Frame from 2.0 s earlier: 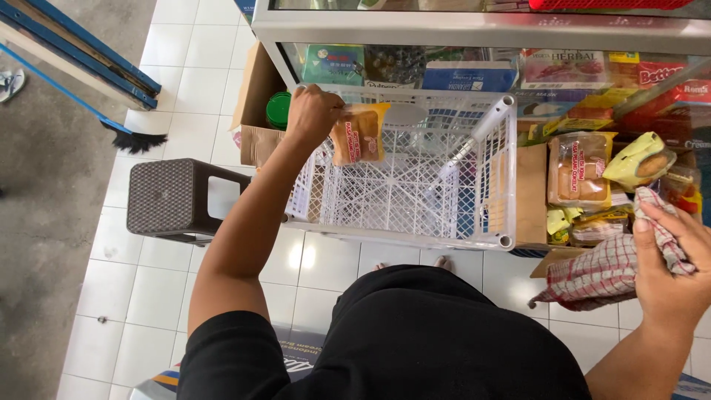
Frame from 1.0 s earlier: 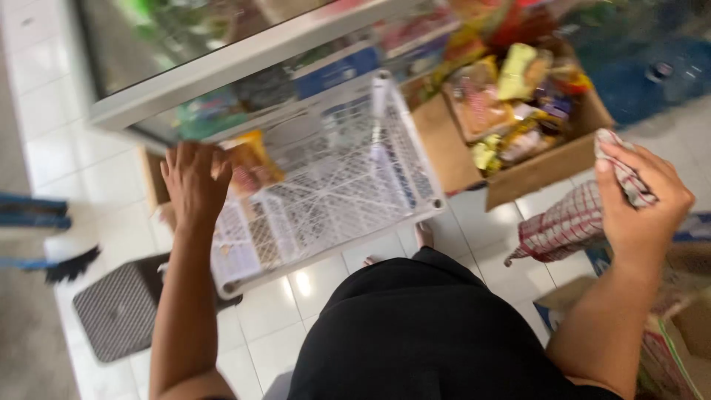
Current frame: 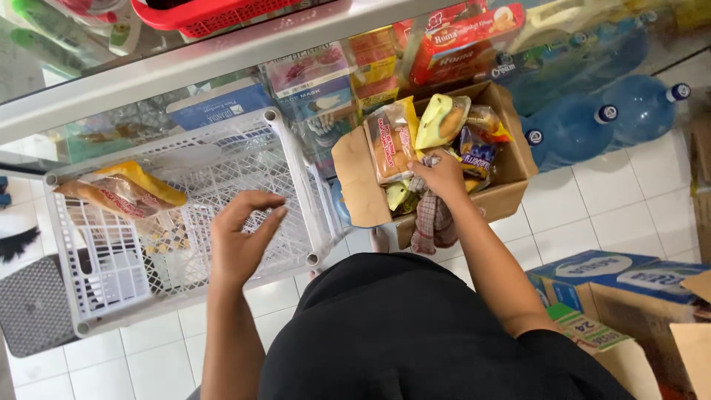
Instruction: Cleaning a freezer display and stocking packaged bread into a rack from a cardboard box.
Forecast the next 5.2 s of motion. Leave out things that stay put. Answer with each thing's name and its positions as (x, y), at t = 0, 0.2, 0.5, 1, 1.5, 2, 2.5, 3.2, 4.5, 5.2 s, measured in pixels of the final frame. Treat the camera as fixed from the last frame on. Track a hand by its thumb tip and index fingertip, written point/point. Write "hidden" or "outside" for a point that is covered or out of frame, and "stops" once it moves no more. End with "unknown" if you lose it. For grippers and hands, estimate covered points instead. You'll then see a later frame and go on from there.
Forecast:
red and white checked cloth: (433, 217) (430, 216) (453, 226) (449, 192) (345, 145) (372, 185) (315, 235) (296, 287) (461, 232) (471, 179)
square bread pack with yellow edge: (392, 140) (397, 145) (394, 160) (339, 180) (347, 204) (260, 179) (253, 213) (245, 218) (136, 218) (123, 221)
left hand: (281, 209)/(277, 199) (313, 196)/(309, 185) (343, 174)/(330, 139) (299, 164)/(303, 142) (312, 201)/(333, 184) (181, 195)/(209, 158) (193, 199)/(219, 189) (218, 250)/(187, 206) (122, 222)/(106, 207) (188, 199)/(113, 165)
right hand: (409, 165)/(426, 159) (416, 166)/(425, 159) (437, 197)/(445, 179) (440, 169)/(452, 149) (328, 152)/(319, 113) (325, 262)/(294, 255) (320, 239)/(283, 231) (262, 255)/(259, 222) (486, 169)/(495, 161) (423, 131)/(446, 111)

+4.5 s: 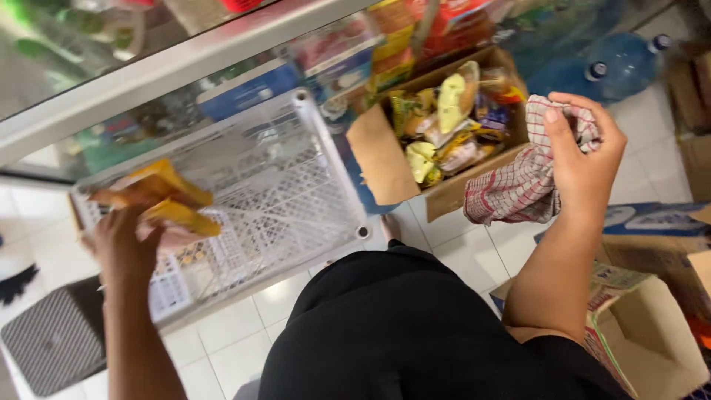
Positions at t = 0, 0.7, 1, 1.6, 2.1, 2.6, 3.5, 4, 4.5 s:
red and white checked cloth: (528, 178) (501, 140) (520, 136) (528, 136) (495, 171) (500, 103) (550, 132) (430, 120) (464, 173)
pale yellow pastry packet: (457, 98) (455, 79) (469, 91) (493, 82) (405, 138) (448, 157) hidden hidden hidden
wrapped bun with round red label: hidden (504, 115) hidden hidden hidden hidden (489, 129) (405, 163) (384, 208)
left hand: (163, 228)/(145, 215) (245, 187)/(174, 157) (307, 165)/(270, 138) (409, 132)/(396, 105) (411, 140)/(376, 105) (452, 160)/(435, 133) (495, 133)/(457, 80) (398, 139)/(409, 130) (338, 175)/(363, 168)
right hand: (549, 110)/(556, 102) (448, 100)/(468, 77) (498, 88)/(515, 79) (505, 102)/(522, 84) (496, 135)/(481, 125) (446, 87)/(445, 91) (533, 84)/(536, 86) (420, 144)/(437, 84) (467, 145)/(446, 124)

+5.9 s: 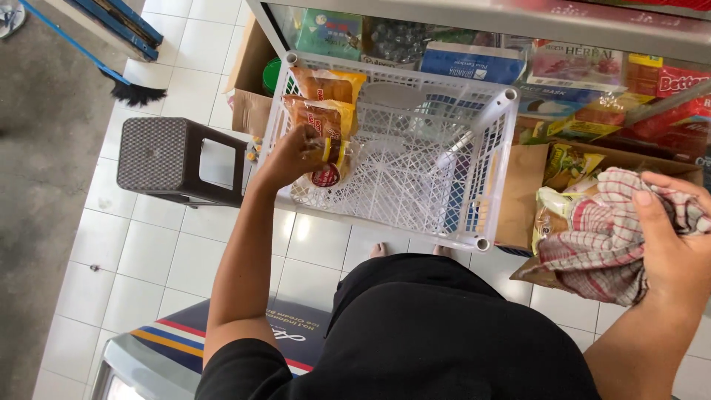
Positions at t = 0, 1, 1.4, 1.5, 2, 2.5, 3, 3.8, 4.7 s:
red and white checked cloth: (605, 244) (490, 205) (485, 197) (483, 191) (440, 178) (383, 154) (391, 183) outside outside
square bread pack with yellow edge: (330, 88) (330, 88) (338, 88) (339, 87) (337, 126) (332, 129) (329, 121) (329, 112) (329, 112)
square bread pack with yellow edge: (322, 120) (322, 120) (328, 127) (329, 126) (327, 152) (321, 161) (322, 156) (310, 150) (323, 147)
wrapped bun with round red label: (331, 161) (384, 171) (401, 133) (408, 118) (370, 96) (333, 96) (339, 89) stops
left hand: (325, 163)/(314, 134) (380, 167)/(384, 149) (346, 123)/(348, 68) (336, 132)/(338, 64) (321, 146)/(332, 104) (314, 159)/(317, 110) (309, 152)/(314, 102) (306, 157)/(311, 111) (588, 214)/(614, 159)
right hand: (637, 193)/(651, 183) (433, 188)/(452, 151) (407, 130)/(423, 114) (414, 117)/(434, 101) (376, 94)/(387, 77) (337, 112)/(367, 85) (344, 149)/(349, 146) outside (679, 184)/(689, 169)

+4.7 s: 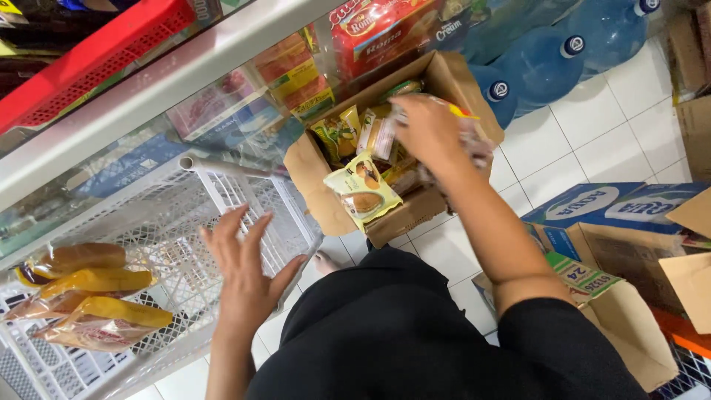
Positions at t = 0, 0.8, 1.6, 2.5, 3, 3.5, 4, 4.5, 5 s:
red and white checked cloth: (469, 150) (470, 163) (423, 122) (377, 234) (336, 247) (314, 257) (280, 339) (268, 333) (201, 353)
wrapped bun with round red label: hidden hidden hidden (273, 237) (266, 245) (195, 289) (201, 344) (156, 323) (66, 395)
green and yellow snack packet: (339, 133) (433, 128) hidden hidden hidden (416, 169) stops
left hand: (304, 259)/(267, 216) (311, 240)/(285, 204) (306, 241)/(280, 209) (272, 270)/(215, 188) (241, 239)/(253, 216) (138, 271)/(162, 239) (146, 279)/(149, 252) (204, 318)/(137, 266) (150, 373)/(42, 340)
right hand: (396, 124)/(394, 104) (445, 124)/(461, 114) (355, 117)/(359, 120) (339, 191)/(346, 187) (312, 227)/(312, 211) (325, 304)/(304, 296) (282, 356)/(232, 260) (245, 295)/(231, 254) (155, 347)/(130, 292)

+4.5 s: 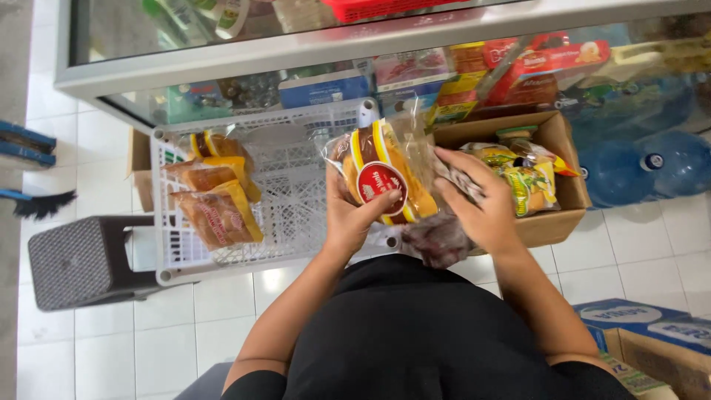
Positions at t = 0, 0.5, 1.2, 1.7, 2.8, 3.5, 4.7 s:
red and white checked cloth: (439, 228) (404, 210) (340, 159) (305, 184) (311, 229) (431, 214) (572, 203)
square bread pack with yellow edge: (213, 176) (213, 176) (220, 170) (226, 204) (208, 208) (218, 200) (229, 201)
square bread pack with yellow edge: (219, 216) (219, 216) (224, 215) (225, 241) (223, 242) (225, 238) (225, 232)
wrapped bun with round red label: (383, 172) (317, 192) (269, 118) (215, 149) (224, 180) stops
left hand: (396, 195)/(349, 143) (331, 224)/(274, 160) (215, 204)/(210, 183) (203, 238)/(207, 223) (219, 242)/(191, 210) (230, 194)/(210, 159) (385, 167)/(380, 141)
right hand: (439, 187)/(442, 153) (366, 194)/(372, 144) (281, 119)/(287, 101) (221, 145)/(234, 135) (259, 224)/(264, 213) (431, 193)/(422, 162) (577, 156)/(582, 156)

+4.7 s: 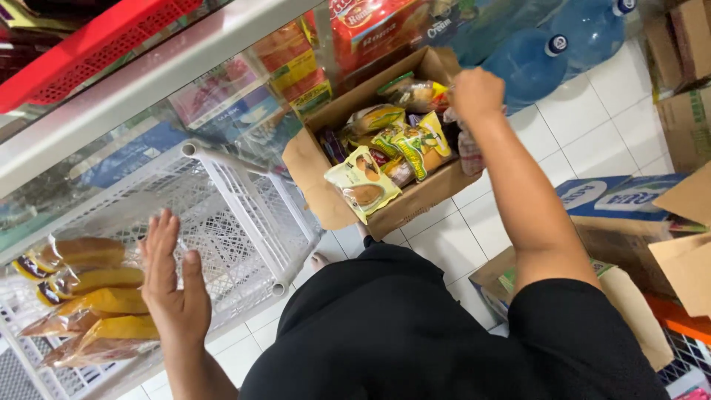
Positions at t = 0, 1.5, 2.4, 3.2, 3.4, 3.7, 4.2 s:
red and white checked cloth: (467, 144) (450, 126) (464, 70) (426, 113) (400, 135) (429, 172) (286, 175)
pale yellow pastry packet: (362, 183) (362, 183) (384, 80) (369, 124) stops
wrapped bun with round red label: (372, 153) (372, 153) (372, 153) (348, 122) (344, 103) (365, 181) (330, 214)
clear bread packet with orange end: (424, 96) (424, 92) hidden (418, 108) stops
left hand: (194, 247)/(176, 218) (303, 207)/(276, 169) (294, 196)/(276, 166) (292, 198)/(278, 170) (290, 199)/(276, 171) (325, 230)/(276, 159) (287, 188)/(296, 174)
right hand: (455, 92)/(460, 91) (434, 109)/(436, 91) (399, 90)/(388, 71) (366, 110)/(367, 109) (370, 88)/(371, 83) (394, 138)/(391, 128) (295, 186)/(286, 149)

